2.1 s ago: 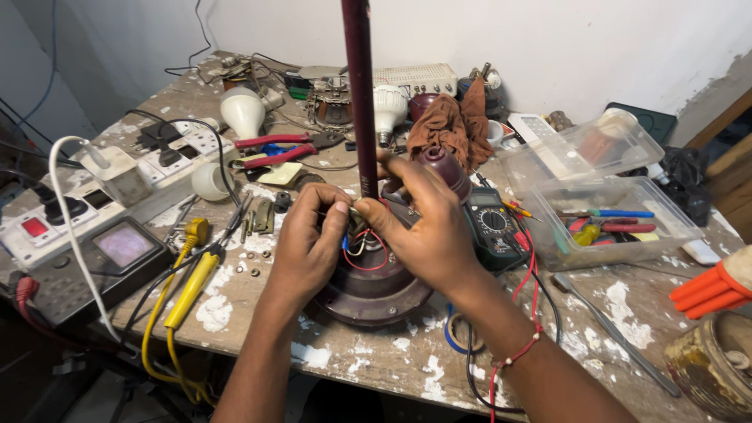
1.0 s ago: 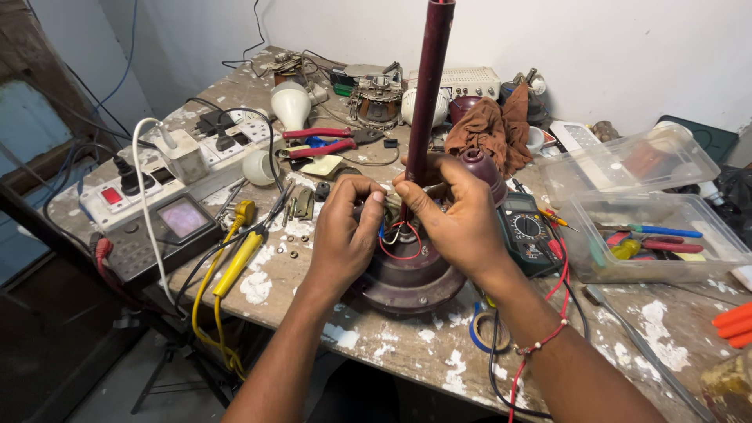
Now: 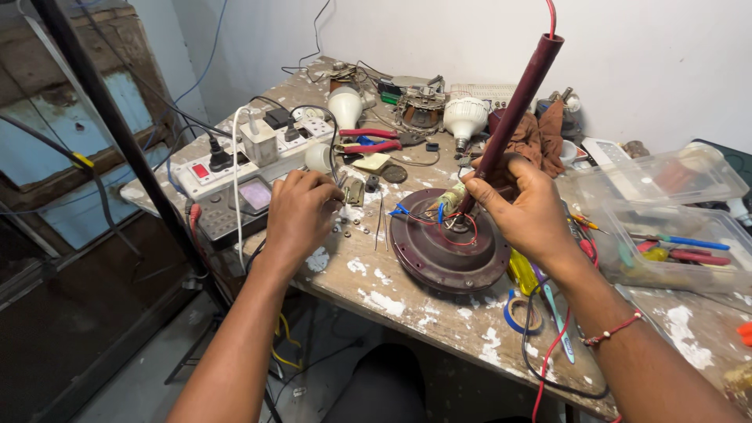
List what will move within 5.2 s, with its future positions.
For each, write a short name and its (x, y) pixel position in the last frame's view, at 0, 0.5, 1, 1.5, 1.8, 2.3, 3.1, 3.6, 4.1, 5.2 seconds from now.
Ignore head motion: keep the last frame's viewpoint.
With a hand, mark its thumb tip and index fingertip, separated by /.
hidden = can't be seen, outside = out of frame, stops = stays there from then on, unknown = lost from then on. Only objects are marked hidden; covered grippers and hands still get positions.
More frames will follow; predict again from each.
dark green multimeter with test leads: (568, 228) (568, 228) (568, 228) (573, 231) (596, 228) outside (571, 114) (546, 156) (545, 161) outside
left hand: (334, 207)/(337, 201) (431, 196)/(420, 160) (491, 181)/(489, 161) (491, 182)/(491, 165) (492, 185)/(495, 171) (492, 188)/(491, 167) (491, 192)/(488, 166) (489, 195)/(485, 171) (489, 193)/(490, 172) (480, 196)/(480, 174)
right hand: (470, 183)/(475, 172) (473, 190)/(476, 177) (588, 278)/(641, 284) (548, 257)/(598, 240) (600, 241)/(621, 231) outside (577, 151)/(591, 112) (557, 192)/(562, 148) (553, 199)/(554, 156) outside

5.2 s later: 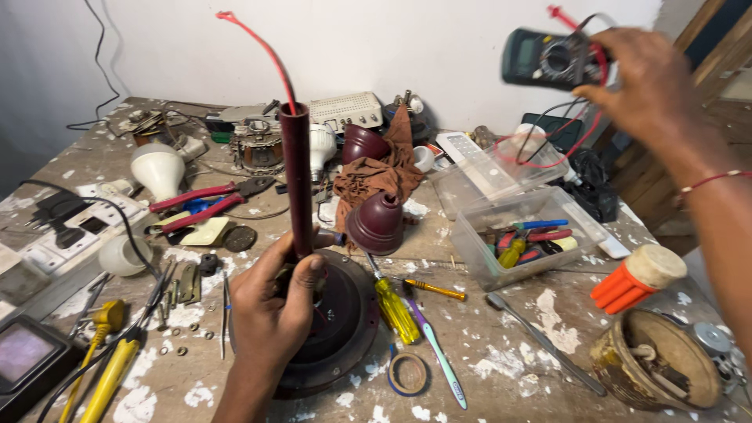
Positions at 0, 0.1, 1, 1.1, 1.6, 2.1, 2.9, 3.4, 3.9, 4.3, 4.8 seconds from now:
dark green multimeter with test leads: (555, 60) (599, 45) (589, 210) (563, 215) (537, 228) stops
left hand: (316, 258)/(309, 230) (315, 257)/(308, 230) (309, 246)/(308, 226) (308, 246)/(307, 225) (309, 249)/(304, 227) (314, 250)/(308, 228) (293, 260)/(290, 251) (285, 262)/(291, 248) (282, 280)/(288, 252) (288, 301)/(291, 266) (292, 308)/(291, 273)
right hand: (579, 97)/(600, 48) (622, 85)/(654, 36) (620, 237)/(614, 188) (595, 239)/(583, 192) (571, 244)/(545, 193) (502, 213)/(504, 176) (308, 262)/(304, 246) (324, 279)/(322, 264) (331, 265)/(320, 250) (324, 273)/(327, 257) (322, 277)/(323, 244)

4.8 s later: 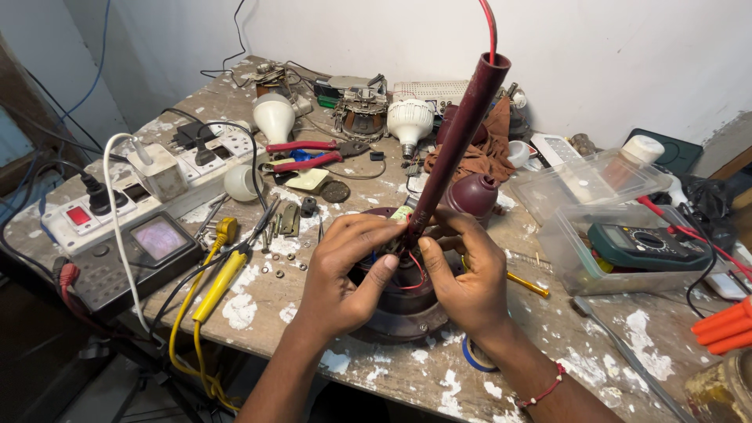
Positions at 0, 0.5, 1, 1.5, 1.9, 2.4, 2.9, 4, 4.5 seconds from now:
maroon ceiling fan motor with downrod: (402, 275) (400, 267) (403, 262) (390, 264) stops
left hand: (394, 259)/(400, 227) (383, 255)/(382, 223) (362, 247)/(359, 222) (200, 245)/(190, 228) (228, 251)/(218, 233) (224, 251)/(215, 233) (330, 258)/(336, 252) (392, 229)/(392, 211) (391, 224)/(386, 213)
right hand: (423, 240)/(431, 209) (442, 228)/(446, 200) (434, 234)/(435, 216) (399, 258)/(397, 249) (269, 252)/(284, 245) (270, 244)/(291, 243) (380, 277)/(390, 270) (437, 248)/(446, 247) (438, 252)/(446, 250)

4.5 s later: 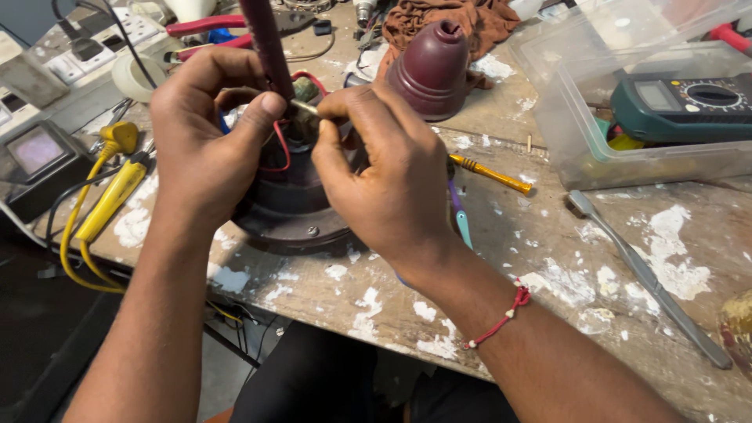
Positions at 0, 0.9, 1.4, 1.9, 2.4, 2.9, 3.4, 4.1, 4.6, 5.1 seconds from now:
maroon ceiling fan motor with downrod: (296, 153) (295, 153) (302, 154) (308, 153) (309, 160) (306, 148) (317, 140) (316, 143) stops
steel bolt: (304, 107) (294, 105) hidden hidden hidden (279, 85) hidden hidden hidden hidden
left hand: (280, 95)/(268, 78) (277, 102)/(259, 88) (289, 101)/(271, 74) (289, 99)/(282, 77) (277, 88)/(272, 68) (253, 73)/(234, 42) (167, 168)/(177, 149) (201, 157)/(199, 151) (147, 148)/(154, 136) (176, 163)/(180, 151)
right hand: (326, 123)/(331, 117) (313, 115)/(312, 104) (309, 108)/(309, 92) (312, 94)/(333, 84) (302, 115)/(313, 91) (299, 102)/(315, 88) (308, 96)/(329, 87) (311, 97)/(332, 90) stops

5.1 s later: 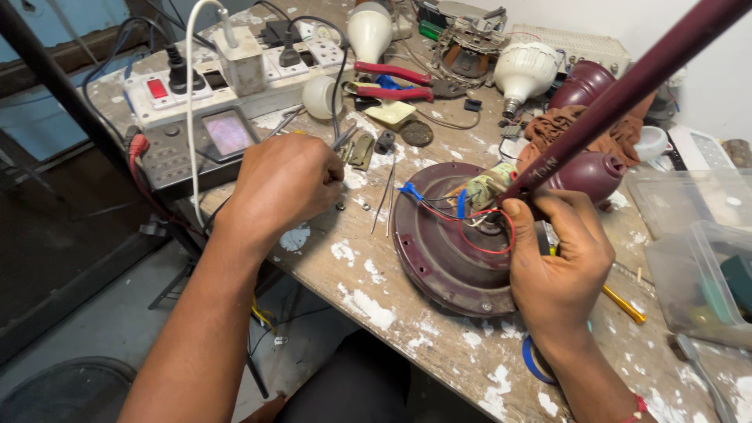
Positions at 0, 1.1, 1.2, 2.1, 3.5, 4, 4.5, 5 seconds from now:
maroon ceiling fan motor with downrod: (477, 228) (477, 231) (476, 230) (483, 238) (480, 244) (482, 246) (481, 243) (481, 235)
left hand: (330, 189)/(334, 179) (346, 214)/(352, 203) (347, 216)/(353, 205) (472, 170)/(470, 174) (476, 197)/(479, 181) (476, 205)/(490, 182) (479, 204)/(489, 183) (474, 193)/(483, 172)

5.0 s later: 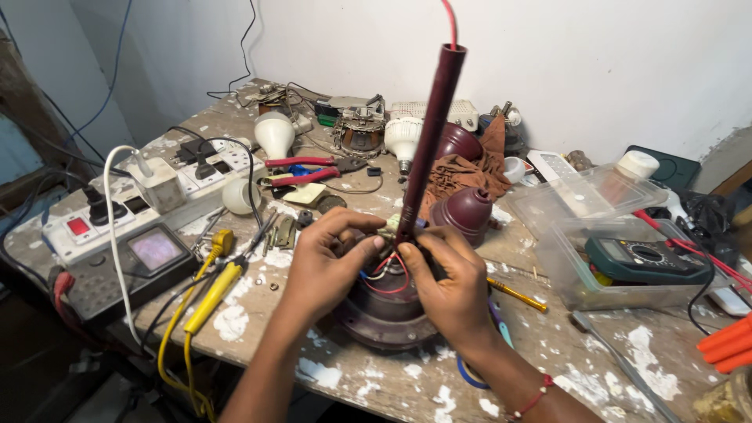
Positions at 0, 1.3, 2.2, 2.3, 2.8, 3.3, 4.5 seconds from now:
left hand: (379, 243)/(381, 225) (382, 247)/(378, 224) (379, 245)/(383, 235) (379, 245)/(381, 233) (378, 243)/(367, 226) (376, 243)/(359, 239) (374, 240)/(354, 225)

